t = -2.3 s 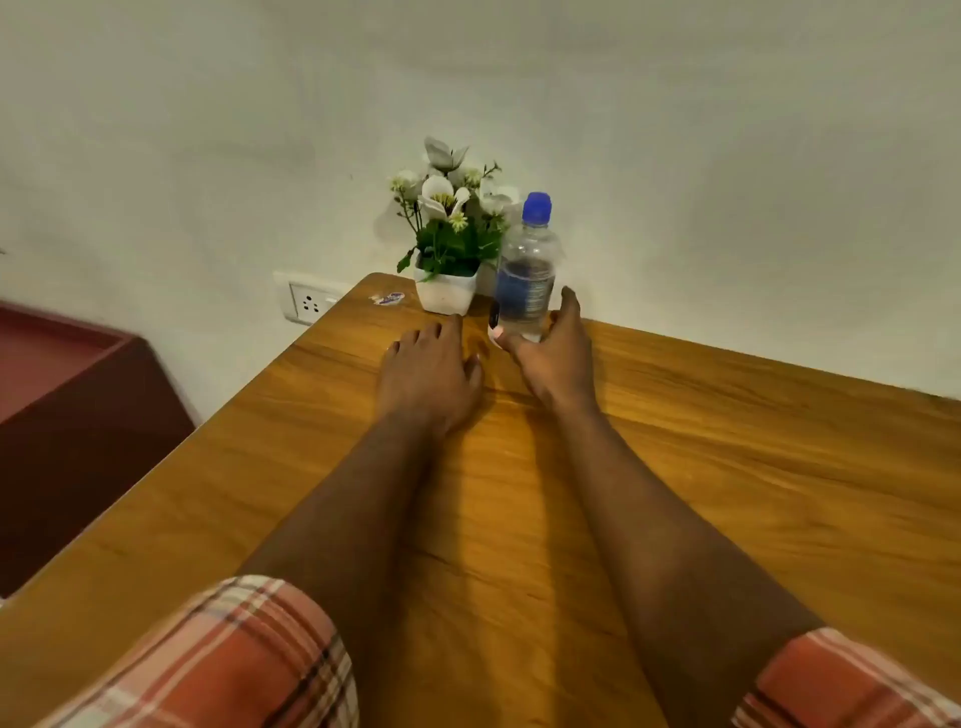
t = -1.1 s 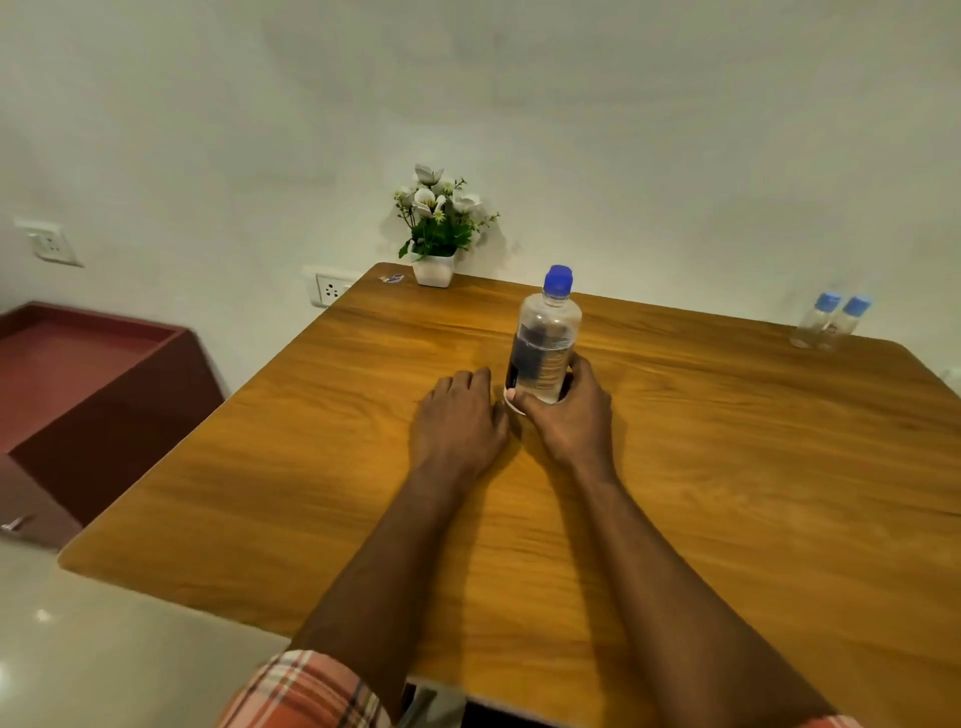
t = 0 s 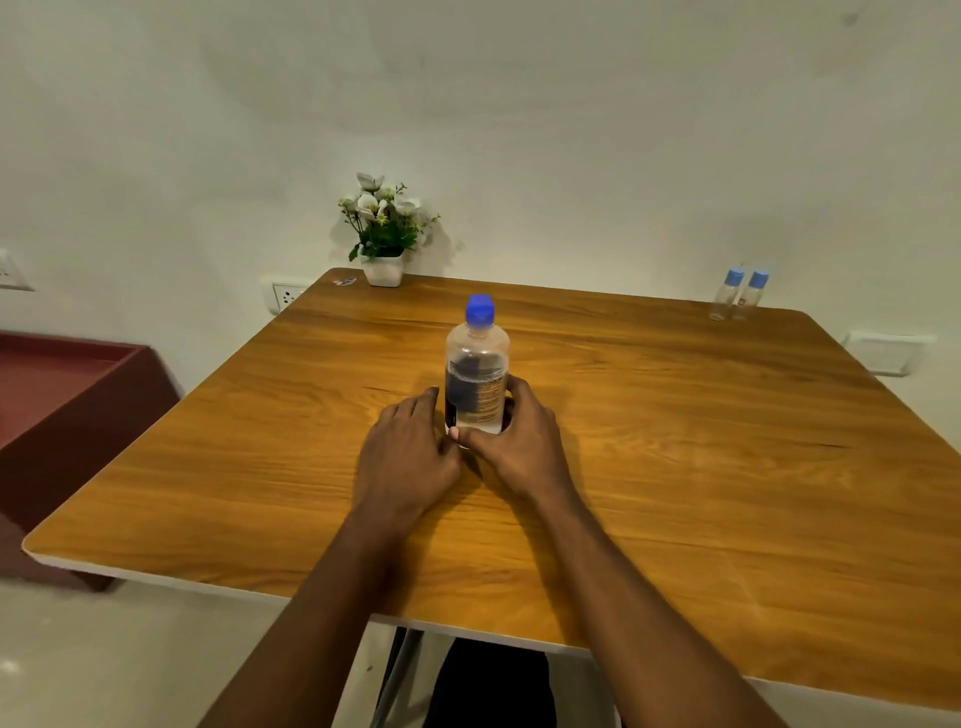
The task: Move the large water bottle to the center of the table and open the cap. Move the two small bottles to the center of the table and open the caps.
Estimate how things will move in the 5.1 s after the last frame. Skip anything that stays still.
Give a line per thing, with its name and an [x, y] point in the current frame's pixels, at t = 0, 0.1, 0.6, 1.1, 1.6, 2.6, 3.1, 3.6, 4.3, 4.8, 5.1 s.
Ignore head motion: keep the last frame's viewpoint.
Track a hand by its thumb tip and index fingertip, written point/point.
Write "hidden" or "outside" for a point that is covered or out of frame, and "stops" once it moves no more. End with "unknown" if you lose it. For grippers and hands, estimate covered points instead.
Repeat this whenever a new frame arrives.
dark blue bottle cap: [479, 309] [477, 312] [476, 311] [473, 313] [481, 316] [516, 404] [510, 411] stops
left hand: [455, 430]/[431, 375] [456, 430]/[431, 374] [486, 426]/[439, 365] [487, 421]/[444, 370] [487, 422]/[444, 371] [471, 416]/[438, 378] [462, 433]/[419, 381] [532, 483]/[523, 438] [677, 389]/[669, 368] [708, 323]/[692, 318] [706, 317]/[689, 316]
right hand: [449, 430]/[488, 377] [449, 431]/[487, 377] [495, 291]/[503, 292] [473, 316]/[461, 303] [458, 313]/[482, 306] [512, 414]/[518, 388] [505, 426]/[524, 386] [583, 452]/[599, 401] [739, 371]/[751, 350] [748, 309]/[765, 305] [736, 309]/[744, 304]

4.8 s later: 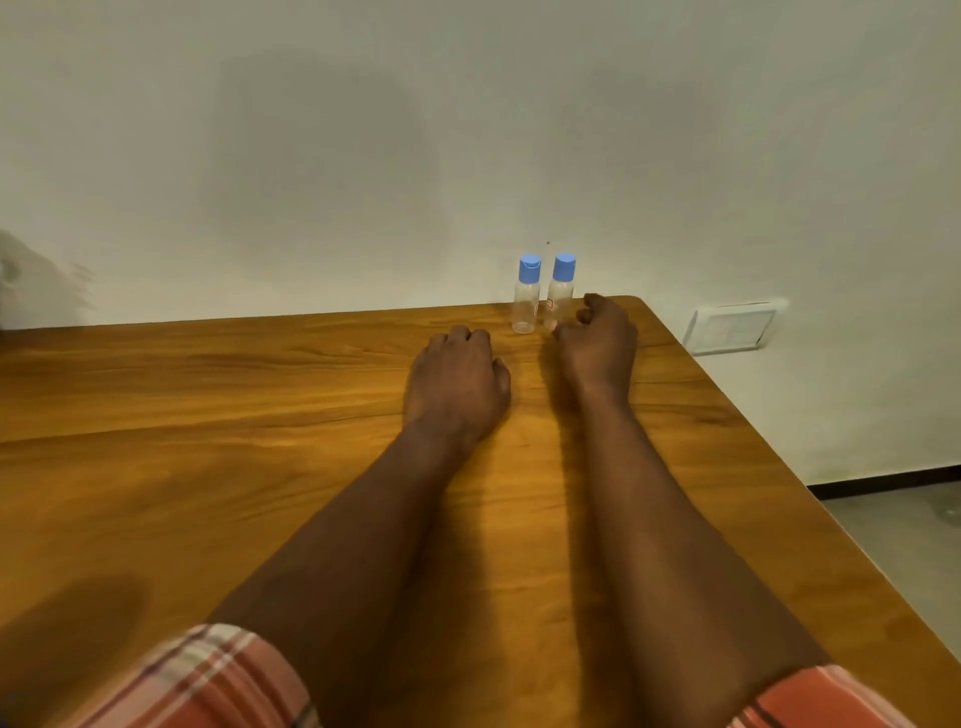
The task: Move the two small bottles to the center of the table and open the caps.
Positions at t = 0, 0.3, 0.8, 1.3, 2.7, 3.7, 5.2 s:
small clear bottle: [559, 303] [556, 299] [557, 391] [391, 650] outside [219, 716] outside
small light blue cap: [563, 267] [562, 268] [566, 349] [385, 605] outside outside [304, 710]
left hand: [499, 352]/[482, 342] [501, 337]/[482, 335] [477, 426]/[464, 408] [327, 724]/[333, 650] outside/[190, 658] outside/[191, 648] outside/[216, 711]
right hand: [559, 315]/[583, 303] [548, 313]/[559, 302] [541, 398]/[559, 378] [365, 674]/[402, 617] [306, 680]/[292, 684] [333, 644]/[343, 683] [345, 701]/[282, 638]

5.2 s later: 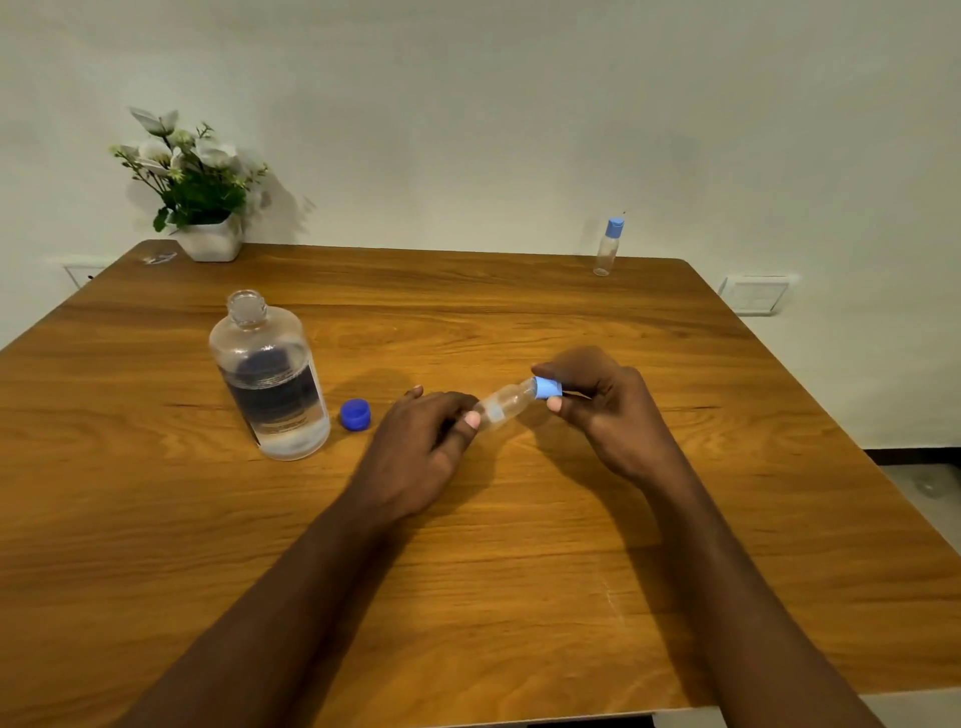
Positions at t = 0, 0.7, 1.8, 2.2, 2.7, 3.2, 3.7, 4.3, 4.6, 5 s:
small clear bottle: [506, 402] [469, 394] [462, 388] stops
small light blue cap: [547, 387] [528, 387] [506, 407] stops
small clear bottle: [605, 257] [605, 257] [605, 257] [605, 257] [605, 257] [605, 257] [605, 257] [625, 286] [641, 342] [632, 413]
small light blue cap: [614, 228] [614, 228] [614, 228] [614, 228] [614, 228] [614, 228] [614, 228] [637, 255] [659, 309] [663, 385]
left hand: [478, 409]/[489, 402] [478, 413]/[464, 379] [466, 426]/[430, 368] [470, 476]/[458, 432] [602, 486]/[601, 441] [624, 358]/[613, 333] [591, 276]/[576, 268] [602, 299]/[593, 289] [623, 352]/[612, 339] [604, 435]/[603, 428]
right hand: [548, 405]/[533, 362] [524, 400]/[524, 375] [495, 425]/[529, 354] [546, 411]/[547, 374] [619, 429]/[620, 402] [650, 347]/[663, 322] [602, 271]/[627, 250] [613, 296]/[622, 283] [627, 352]/[637, 342] [603, 435]/[622, 425]

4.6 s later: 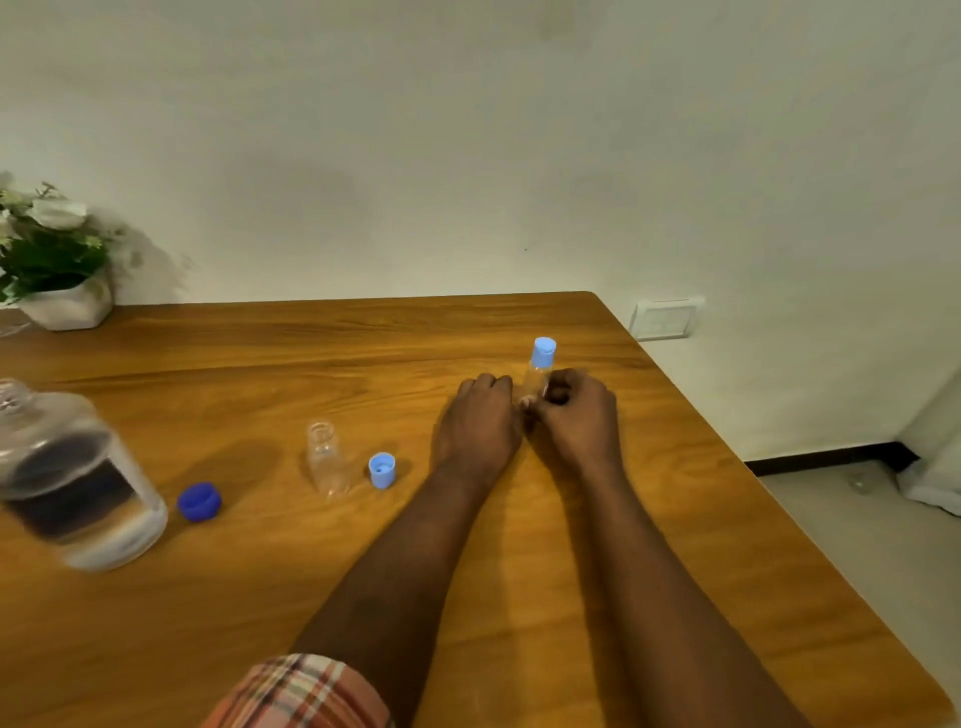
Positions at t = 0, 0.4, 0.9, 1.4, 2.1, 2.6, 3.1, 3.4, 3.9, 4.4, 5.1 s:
small clear bottle: [535, 387] [509, 471] [377, 555] [377, 526] [375, 528] [377, 530] [386, 524] [390, 520] [436, 495] stops
small light blue cap: [542, 353] [528, 437] [416, 545] [421, 512] [423, 521] [425, 524] [437, 507] [436, 500] [497, 470] [491, 478] [489, 484]
left hand: [519, 399]/[510, 384] [485, 500]/[488, 490] [364, 574]/[365, 510] [358, 547]/[360, 493] [351, 542]/[358, 482] [351, 543]/[360, 483] [359, 550]/[366, 483] [387, 554]/[384, 499] [442, 525]/[432, 482] [446, 526]/[429, 476] [331, 599]/[337, 548]
right hand: [524, 398]/[534, 386] [486, 499]/[504, 487] [433, 511]/[422, 538] [425, 520]/[420, 479] [437, 486]/[437, 520] [431, 497]/[425, 514] [441, 530]/[421, 474] [427, 526]/[424, 474] [492, 485]/[500, 443] [486, 497]/[510, 437] [456, 552]/[460, 538]

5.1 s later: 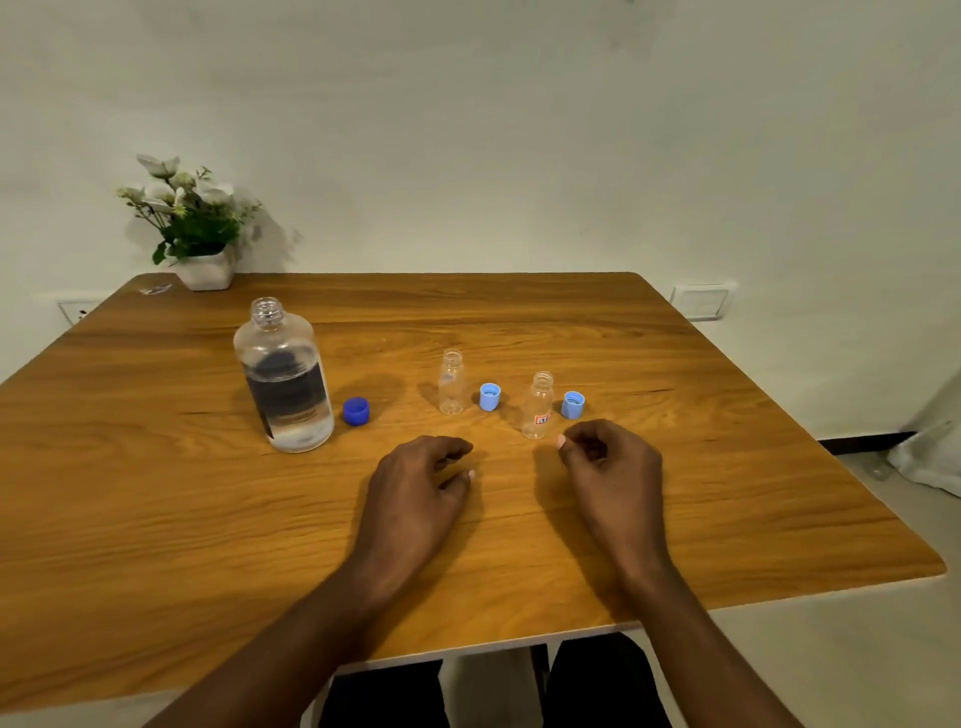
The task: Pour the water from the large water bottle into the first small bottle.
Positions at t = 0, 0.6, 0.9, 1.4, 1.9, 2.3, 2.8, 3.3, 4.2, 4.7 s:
large clear water bottle: [284, 380] [284, 380] [284, 380] [284, 380] [284, 380] [276, 372] [274, 364] [276, 367] [268, 368] [266, 367]
small clear bottle: [451, 383] [451, 384] [443, 380] [409, 410] [362, 415] [361, 402] [363, 392] [361, 395] stops
left hand: [471, 467]/[472, 434] [409, 445]/[404, 415] [406, 442]/[402, 411] [347, 460]/[342, 437] [307, 442]/[225, 386] [316, 409]/[271, 356] [293, 403]/[246, 339] [275, 407]/[240, 341] [257, 400]/[231, 336] [255, 399]/[228, 335]
right hand: [561, 440]/[562, 431] [442, 414]/[460, 380] [436, 399]/[453, 371] [395, 425]/[419, 397] [344, 436]/[356, 403] [352, 422]/[359, 385] [358, 414]/[355, 385] [356, 414]/[358, 391] [360, 421]/[348, 399] [359, 425]/[343, 395]

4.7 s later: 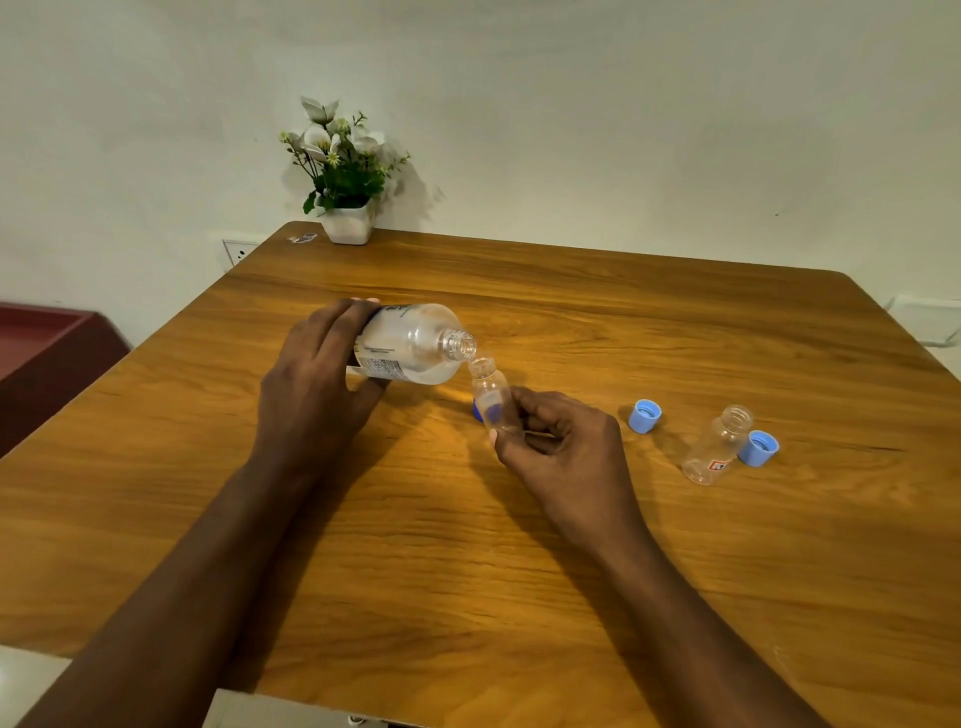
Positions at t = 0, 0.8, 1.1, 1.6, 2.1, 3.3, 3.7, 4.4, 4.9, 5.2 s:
left hand: [387, 376]/[371, 304] [371, 365]/[359, 295] [364, 362]/[357, 291] [360, 356]/[352, 288] [359, 356]/[351, 288] stops

